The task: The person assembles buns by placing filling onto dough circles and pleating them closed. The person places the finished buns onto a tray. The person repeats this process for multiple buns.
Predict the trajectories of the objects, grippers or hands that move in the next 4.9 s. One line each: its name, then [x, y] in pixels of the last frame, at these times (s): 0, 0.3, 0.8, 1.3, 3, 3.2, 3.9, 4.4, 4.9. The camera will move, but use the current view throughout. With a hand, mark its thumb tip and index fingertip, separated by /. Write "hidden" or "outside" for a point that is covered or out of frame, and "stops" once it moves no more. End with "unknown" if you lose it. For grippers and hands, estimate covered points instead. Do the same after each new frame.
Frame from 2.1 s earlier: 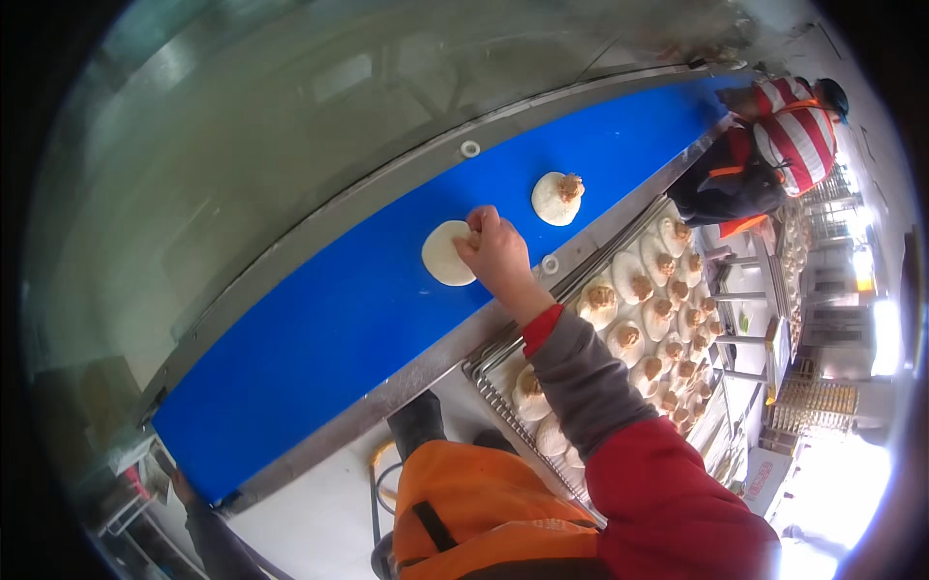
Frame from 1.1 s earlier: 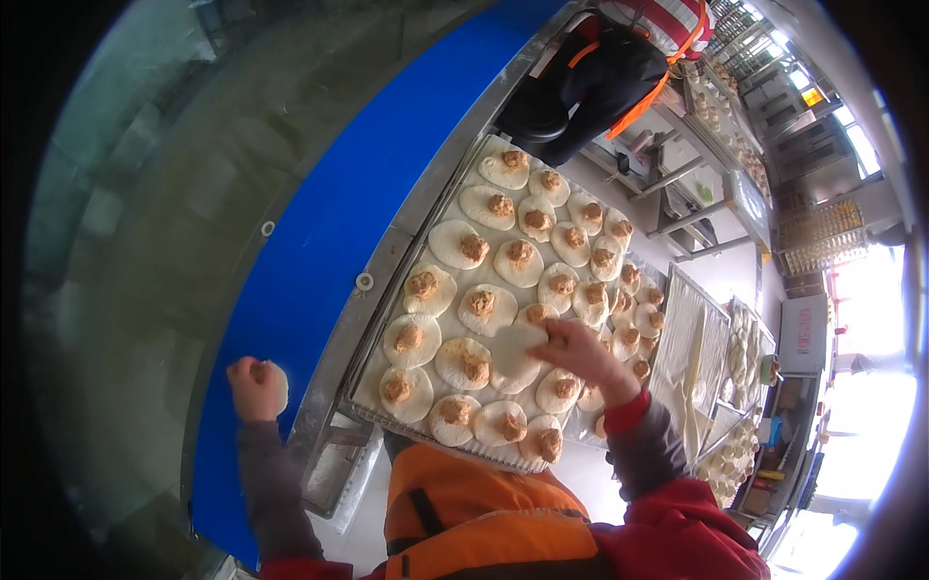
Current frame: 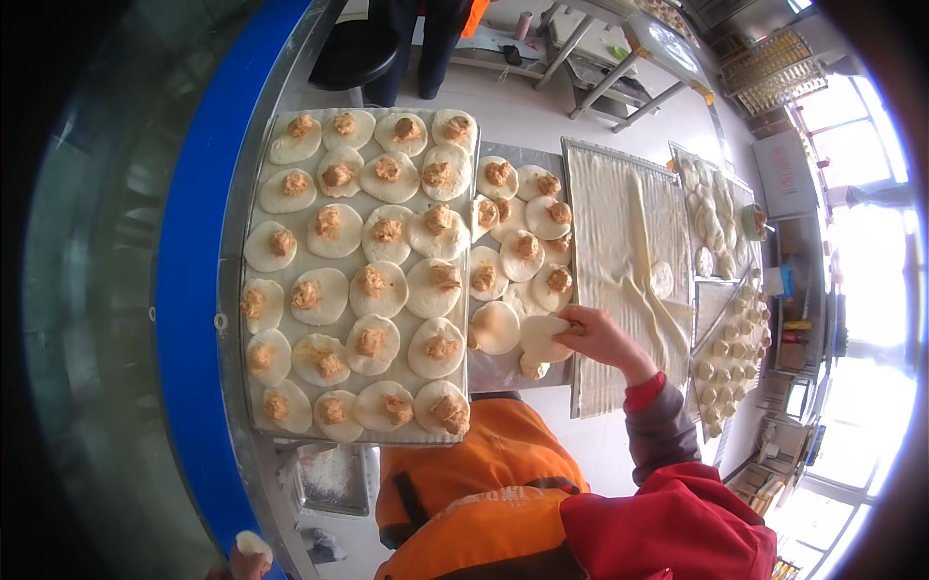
dough circle with meat filling: [547, 338] [520, 302] stops
dough circle with meat filling: [254, 550] [396, 466] [499, 345] [505, 342] [498, 350] stops
wire tray of filled dough circles: [363, 268] [363, 268] [363, 268] [363, 268] [357, 267] [366, 264] [374, 251] [362, 270] [362, 281]
left hand: [263, 553]/[253, 540] [387, 500]/[379, 462] [500, 363]/[491, 332] [511, 374]/[509, 348] [256, 434]/[248, 430] [274, 418]/[268, 410] [271, 380]/[274, 387] [251, 396]/[258, 389] [238, 404]/[254, 402]
right hand: [558, 334]/[555, 321] [529, 290]/[527, 277] [546, 296]/[541, 275] [551, 329]/[547, 312] [512, 403]/[497, 394] [480, 399]/[478, 396] [496, 388]/[488, 386] [478, 399]/[465, 390] [481, 382]/[462, 380]

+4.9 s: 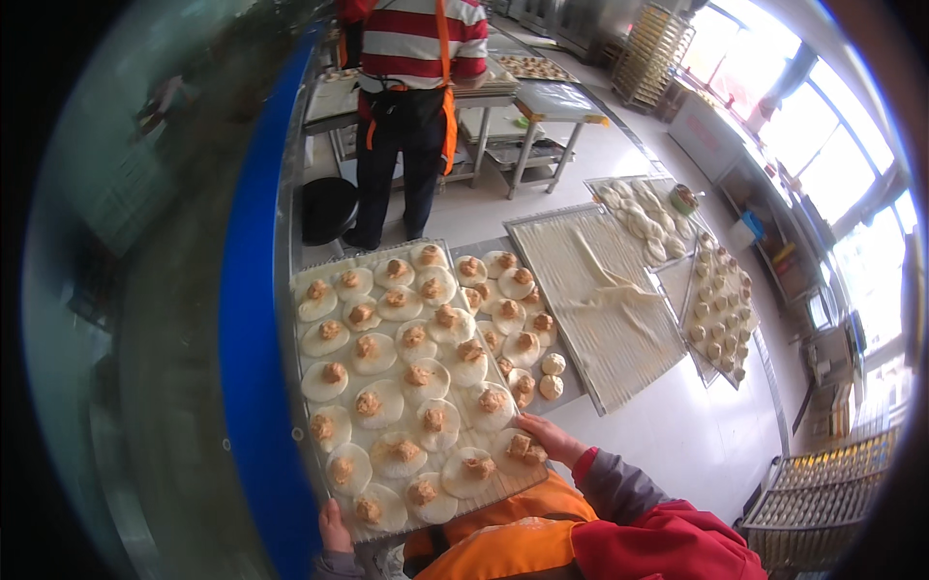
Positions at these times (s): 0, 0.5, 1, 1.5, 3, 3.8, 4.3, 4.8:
wire tray of filled dough circles: [404, 377] [403, 384] [532, 327] [614, 294] [601, 289] stops
left hand: [329, 501]/[341, 499] [329, 525]/[333, 520] [429, 466]/[430, 463] [566, 402]/[570, 413] [573, 470]/[571, 475] outside unknown
right hand: [518, 414]/[504, 421] [502, 381]/[481, 390] [643, 339]/[612, 349] [688, 297]/[666, 309] [635, 264]/[625, 261] [478, 529]/[476, 527] [386, 533]/[379, 531] [394, 538]/[390, 533]

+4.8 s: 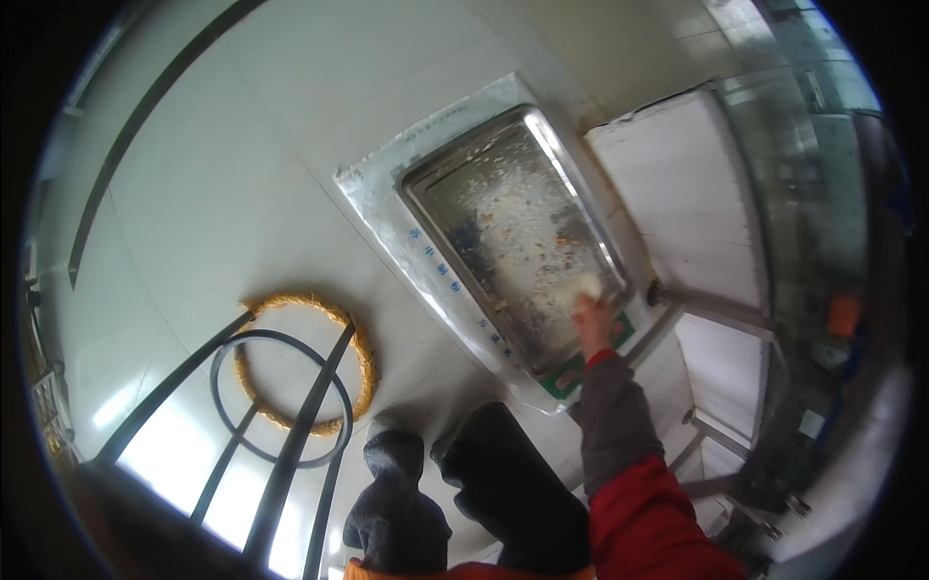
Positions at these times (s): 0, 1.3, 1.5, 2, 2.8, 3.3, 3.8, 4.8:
plain dough circle: [585, 291] outside outside hidden hidden hidden hidden hidden
right hand: [579, 298]/[580, 298] outside outside outside outside outside outside outside

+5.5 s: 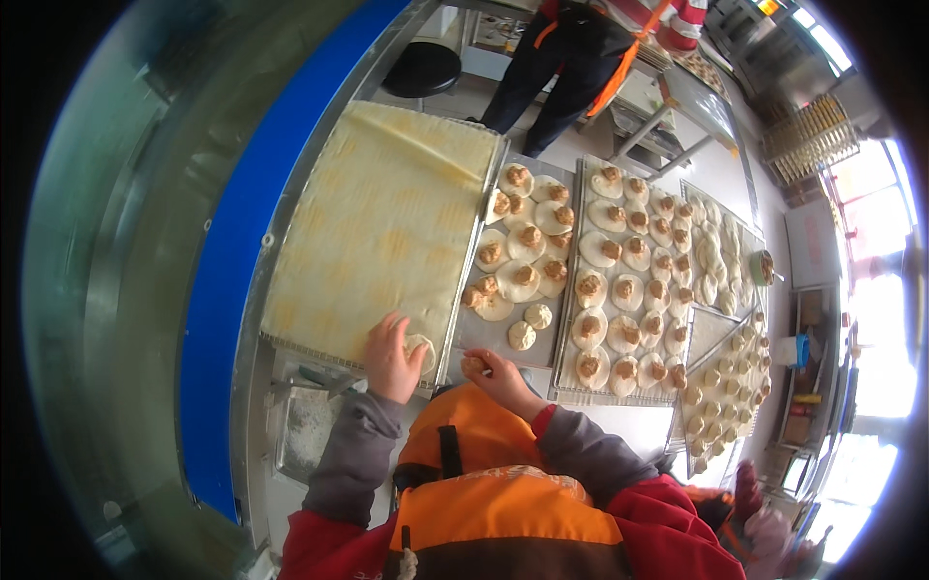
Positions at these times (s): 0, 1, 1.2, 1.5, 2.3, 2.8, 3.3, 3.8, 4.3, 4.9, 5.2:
dough circle with meat filling: [518, 280] [509, 286] [510, 289] [512, 289] [424, 315] [421, 307] stops
lump of meat filling: [475, 365] [543, 365] [533, 368] [522, 367] [506, 369] [513, 370] [521, 374] [499, 323] [493, 316] [524, 325] [548, 332]
lump of meat filling: [473, 297] [473, 297] [473, 297] [473, 297] [473, 297] [475, 290] [469, 303] [478, 306] [472, 320] [488, 315] [523, 325]
left hand: [423, 348]/[410, 321] [510, 289]/[512, 268] [503, 292]/[511, 273] [510, 301]/[516, 288] [428, 315]/[430, 295] [476, 309]/[469, 299] [469, 313]/[468, 299] [477, 314]/[477, 302] [470, 328]/[479, 313] [488, 317]/[493, 310] [543, 334]/[543, 330]
right hand: [468, 371]/[468, 352] [542, 371]/[539, 353] [531, 372]/[529, 355] [522, 374]/[520, 355] [504, 375]/[501, 358] [507, 376]/[508, 360] [516, 377]/[516, 361] [497, 331]/[497, 316] [487, 317]/[489, 307] [516, 325]/[516, 313] [535, 346]/[548, 314]

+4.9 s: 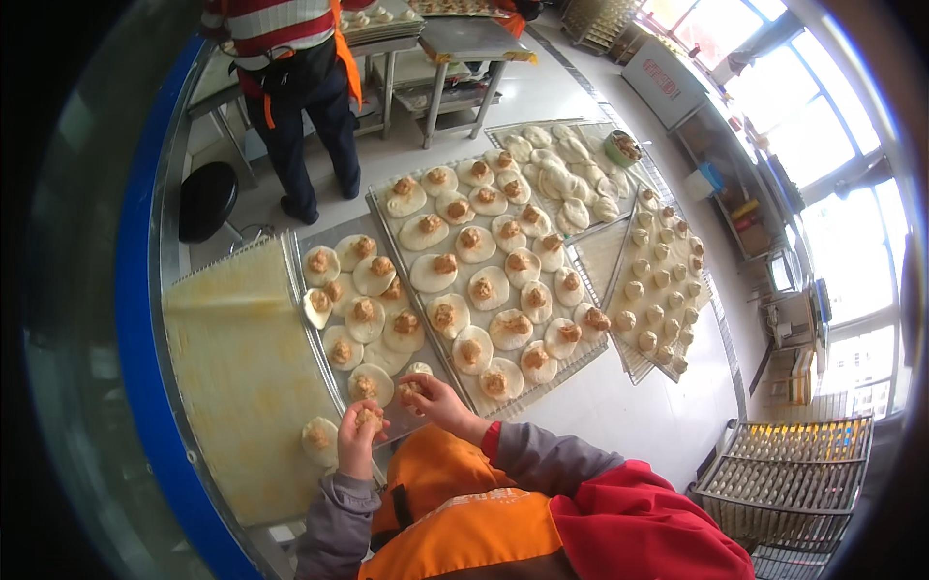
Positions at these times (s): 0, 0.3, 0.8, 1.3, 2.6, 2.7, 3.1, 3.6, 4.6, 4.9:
lump of meat filling: [411, 393] [432, 390] [472, 384] [479, 382] [408, 404] [389, 407] [309, 389] stops
lump of meat filling: [369, 418] [401, 408] [457, 389] [469, 393] hidden hidden [343, 484] [365, 439] [477, 388] [494, 372]
dough circle: hidden hidden [557, 186] [547, 188] [409, 401] [390, 406] [313, 390] stops
dough circle: hidden hidden hidden hidden hidden hidden hidden hidden [627, 206] [507, 336]
left hand: [372, 416]/[373, 405] [423, 401]/[426, 392] [463, 389]/[461, 382] [469, 386]/[471, 379] [413, 418]/[396, 409] [393, 431]/[373, 427] [355, 482]/[336, 470] [370, 439]/[360, 426] [485, 393]/[473, 380] [499, 385]/[482, 361]
right hand: [406, 396]/[401, 383] [423, 419]/[413, 386] [557, 199]/[558, 182] [555, 187]/[556, 173] [420, 398]/[406, 387] [396, 401]/[385, 394] [319, 392]/[308, 368] [482, 304]/[473, 284] [626, 208]/[625, 210] [524, 329]/[515, 325]

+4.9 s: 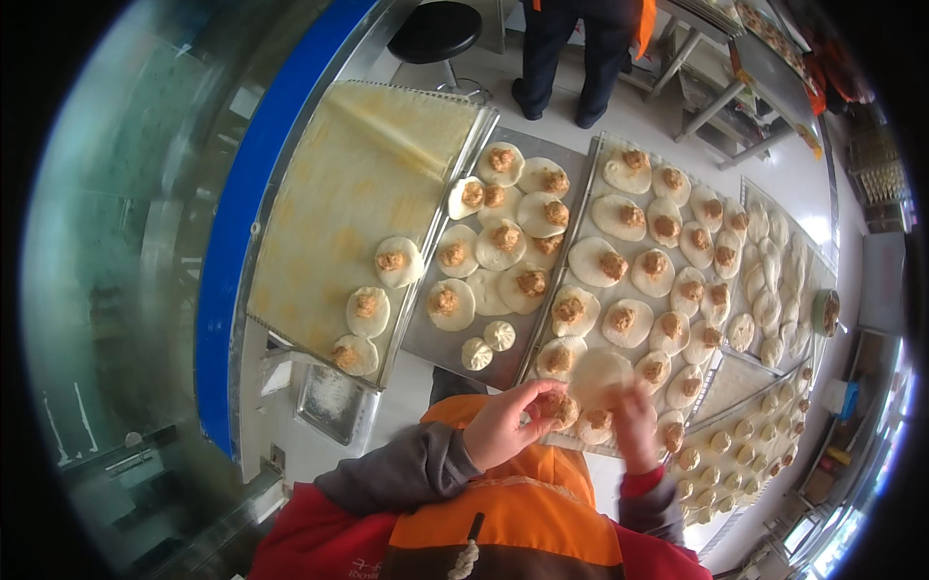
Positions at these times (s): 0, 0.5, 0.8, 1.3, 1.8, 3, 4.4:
lump of meat filling: [556, 407] [449, 342] [414, 209] [421, 204] [410, 202] stops
dough circle: [601, 378] [448, 337] [416, 205] stops
left hand: [548, 420]/[557, 387] [422, 372]/[406, 327] [378, 375]/[371, 346] [337, 365]/[333, 348] [456, 383]/[458, 361] [443, 85]/[447, 70] [544, 493]/[554, 474]
right hand: [619, 389]/[616, 376] [448, 337]/[455, 311] [417, 203]/[423, 196] [417, 208]/[436, 190] [529, 342]/[528, 337] [515, 418]/[513, 409] [766, 458]/[769, 443]

